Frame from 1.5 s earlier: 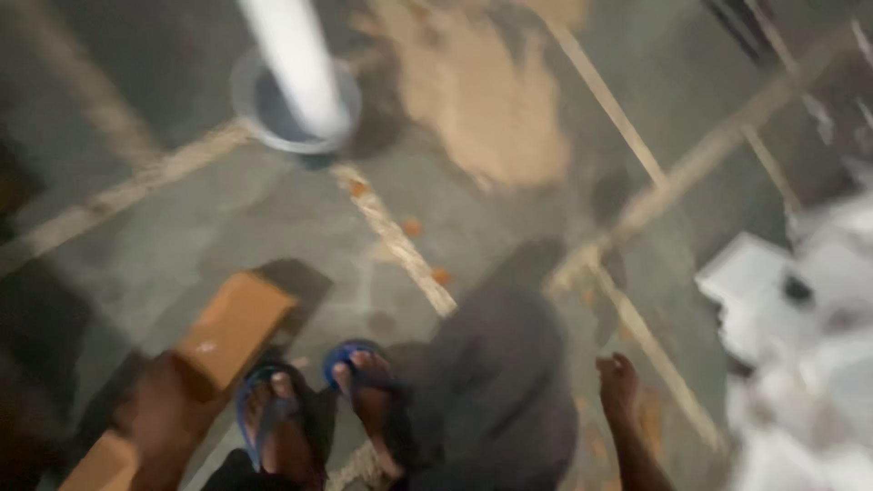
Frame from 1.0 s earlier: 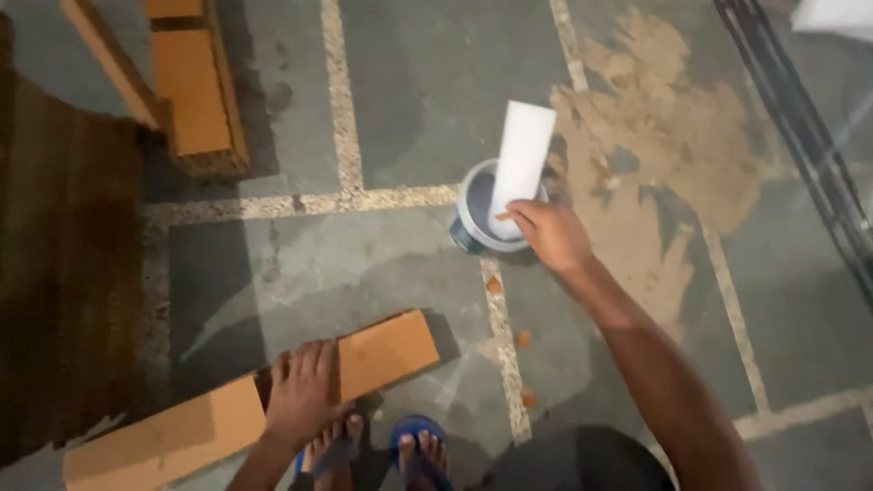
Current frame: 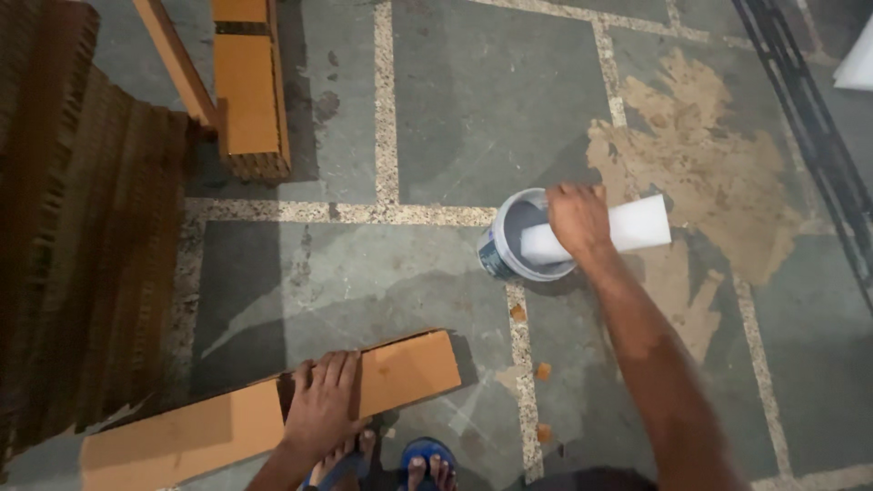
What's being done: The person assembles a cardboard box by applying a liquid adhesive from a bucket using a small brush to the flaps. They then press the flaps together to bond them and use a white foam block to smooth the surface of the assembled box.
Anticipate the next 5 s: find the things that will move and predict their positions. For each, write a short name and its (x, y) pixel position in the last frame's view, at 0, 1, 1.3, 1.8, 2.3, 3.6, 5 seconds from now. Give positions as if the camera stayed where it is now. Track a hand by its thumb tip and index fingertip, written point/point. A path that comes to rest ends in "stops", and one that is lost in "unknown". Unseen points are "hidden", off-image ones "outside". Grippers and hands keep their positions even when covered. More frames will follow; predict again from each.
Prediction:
notched honeycomb cardboard beam: (280, 413) (281, 429) (292, 427) (295, 427) (300, 422) (302, 419) (293, 431)
small cardboard glue applicator: hidden (531, 231) (523, 235) (439, 333) (421, 346) (445, 347) (538, 214)
left hand: (368, 419)/(355, 348) (369, 388)/(369, 369) (379, 365)/(371, 355) (375, 360)/(383, 353) (381, 351)/(374, 352) (386, 363)/(383, 362) (379, 366)/(384, 357)
right hand: (555, 200)/(553, 200) (542, 228)/(540, 224) (531, 230)/(530, 227) (450, 330)/(445, 322) (433, 350)/(431, 342) (459, 352)/(456, 342) (544, 217)/(540, 213)

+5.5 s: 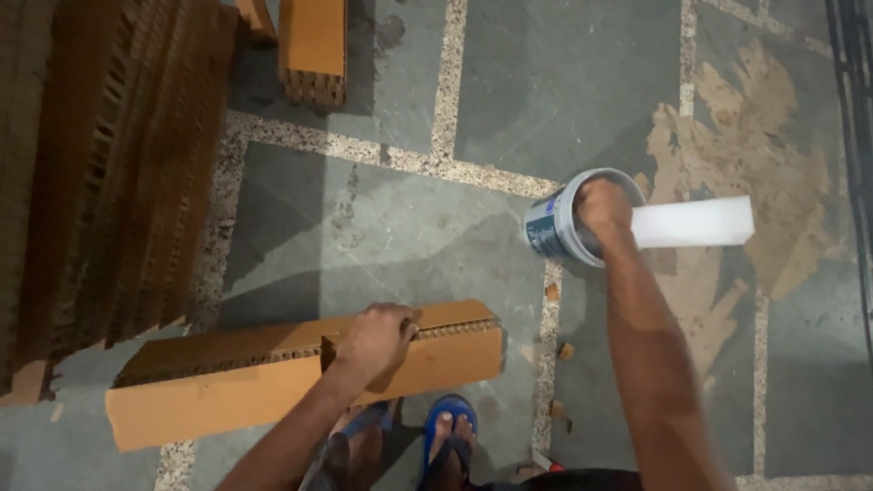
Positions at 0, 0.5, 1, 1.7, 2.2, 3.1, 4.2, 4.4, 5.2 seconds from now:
notched honeycomb cardboard beam: (314, 371) (315, 373) (315, 372) (313, 367) (312, 364) (305, 365) (286, 394) (312, 421) (319, 428)
small cardboard glue applicator: (590, 208) (582, 216) (523, 286) (467, 320) (432, 320) (431, 321) (491, 317) (501, 369) (501, 376)
left hand: (413, 328)/(414, 317) (413, 325)/(414, 319) (413, 325)/(407, 319) (408, 321)/(401, 314) (407, 321)/(400, 316) (389, 345)/(374, 334) (357, 442)/(350, 362) (352, 476)/(330, 410) (334, 472)/(311, 411)
right hand: (581, 201)/(580, 196) (593, 217)/(592, 211) (535, 291)/(534, 281) (481, 328)/(480, 319) (447, 320)/(450, 314) (448, 323)/(444, 316) (498, 329)/(498, 318) (507, 373)/(512, 363) (514, 393)/(518, 377)

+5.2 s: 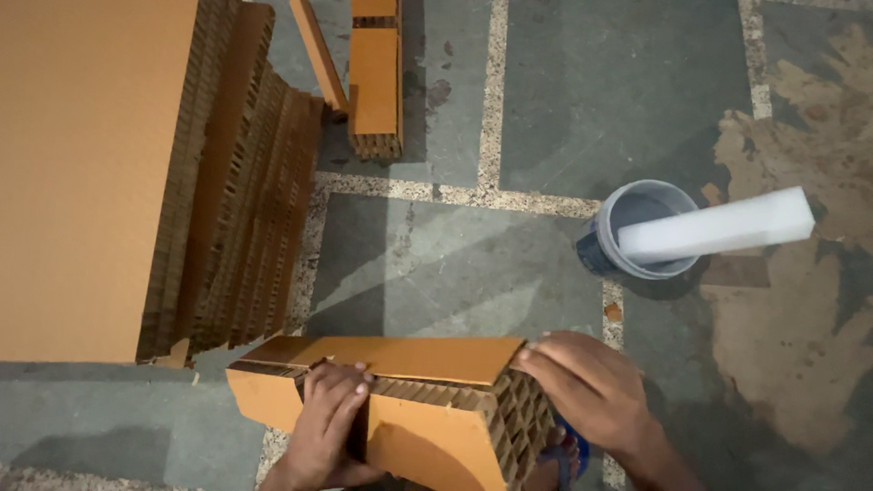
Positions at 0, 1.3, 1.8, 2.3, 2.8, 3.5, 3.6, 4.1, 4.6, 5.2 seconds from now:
notched honeycomb cardboard beam: (375, 406) (380, 379) (383, 388) (376, 398) (377, 403) (375, 401) (374, 400) (374, 403) (370, 397) (385, 389)
small cardboard glue applicator: (518, 359) (632, 218) (597, 312) (527, 369) (525, 364) (532, 370) (536, 362) (526, 367) (534, 384) hidden
left hand: (391, 453)/(363, 384) (353, 403)/(351, 381) (382, 440)/(362, 376) (398, 463)/(363, 380) (398, 470)/(365, 384) (393, 477)/(370, 385) (394, 480)/(371, 384) (396, 466)/(371, 384) (410, 455)/(407, 376) (457, 432)/(461, 361)
right hand: (532, 375)/(532, 358) (648, 220)/(649, 214) (623, 307)/(617, 300) (549, 369)/(551, 353) (540, 364)/(542, 352) (556, 384)/(549, 369) (555, 378)/(549, 357) (548, 385)/(536, 370) (589, 410)/(554, 373) (547, 362)/(528, 348)

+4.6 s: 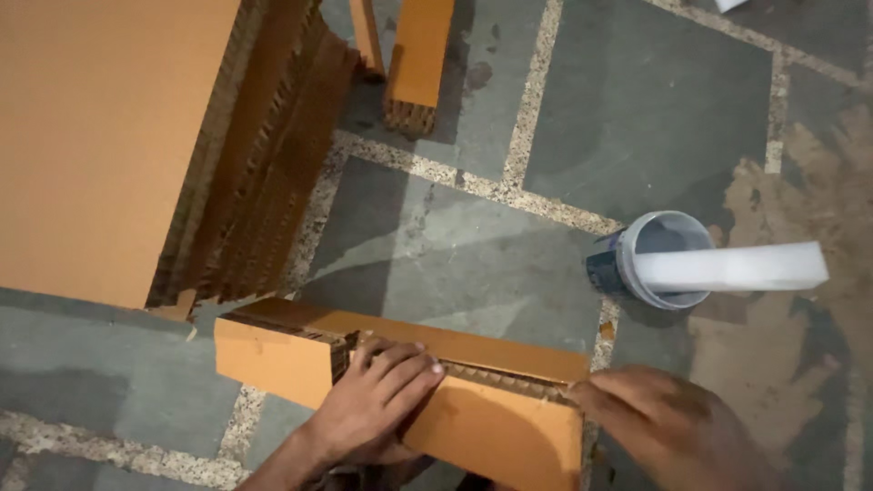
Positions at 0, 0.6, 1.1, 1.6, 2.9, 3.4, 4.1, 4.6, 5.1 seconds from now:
notched honeycomb cardboard beam: (389, 382) (397, 374) (404, 373) (416, 337) (438, 324) (424, 332) stops
small cardboard glue applicator: (563, 396) hidden hidden (574, 318) (579, 368) (574, 352) (625, 299) (666, 256) (668, 249)
left hand: (420, 447)/(434, 367) (464, 428)/(484, 359) (466, 429)/(492, 361) (489, 374)/(501, 303) (458, 387)/(471, 343) (476, 380)/(495, 354) (478, 365)/(503, 326) (469, 372)/(492, 321) (468, 370)/(491, 317)
right hand: (619, 431)/(587, 388) (574, 375)/(555, 357) (554, 381)/(541, 360) (588, 330)/(598, 317) (591, 375)/(588, 372) (585, 366)/(584, 354) (577, 362)/(570, 351) (681, 266)/(674, 260) (663, 237)/(653, 235)

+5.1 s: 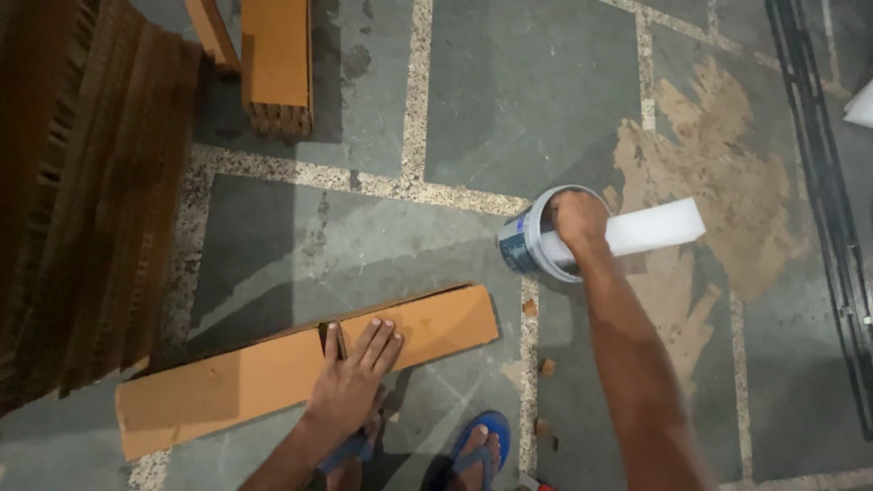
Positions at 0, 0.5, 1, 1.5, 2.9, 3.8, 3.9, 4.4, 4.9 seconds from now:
small cardboard glue applicator: (563, 225) (564, 214) (529, 272) (491, 350) hidden (483, 343) (484, 343) (485, 339) (486, 335)
left hand: (382, 396)/(398, 333) (381, 392)/(397, 332) (384, 392)/(398, 332) (422, 383)/(424, 356) (391, 383)/(393, 320) (388, 375)/(392, 320) (388, 377)/(391, 319) (384, 375)/(388, 319) (382, 356)/(389, 304)
right hand: (557, 210)/(548, 209) (577, 216)/(576, 210) (542, 275)/(539, 268) (504, 355)/(506, 345) (460, 366)/(449, 356) (502, 353)/(492, 343) (484, 361)/(473, 347) (467, 365)/(455, 351) (494, 340)/(494, 333)

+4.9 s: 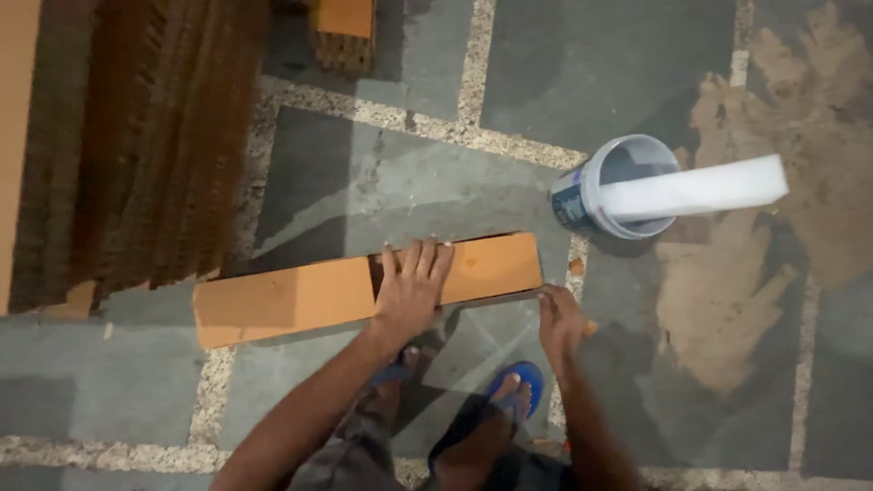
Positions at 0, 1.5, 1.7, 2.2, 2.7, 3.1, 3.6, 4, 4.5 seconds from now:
notched honeycomb cardboard beam: (374, 288) (376, 337) (384, 340) (364, 345) (361, 346) (378, 356) (376, 356) (381, 339) (385, 320)
small cardboard glue applicator: (536, 292) (575, 422) (568, 442) (557, 437) (574, 438) (599, 435) (583, 423) (629, 398) hidden
left hand: (433, 293)/(445, 243) (367, 384)/(319, 338) (372, 377)/(333, 329) (352, 383)/(300, 340) (361, 397)/(277, 354) (362, 394)/(302, 351) (364, 398)/(307, 349) (372, 382)/(316, 335) (326, 339)/(315, 314)
right hand: (544, 297)/(545, 291) (595, 436)/(607, 426) (589, 457)/(600, 448) (584, 449)/(586, 446) (588, 439)/(605, 442) (623, 447)/(630, 432) (602, 439)/(619, 435) (668, 382)/(678, 379) (641, 169)/(640, 168)

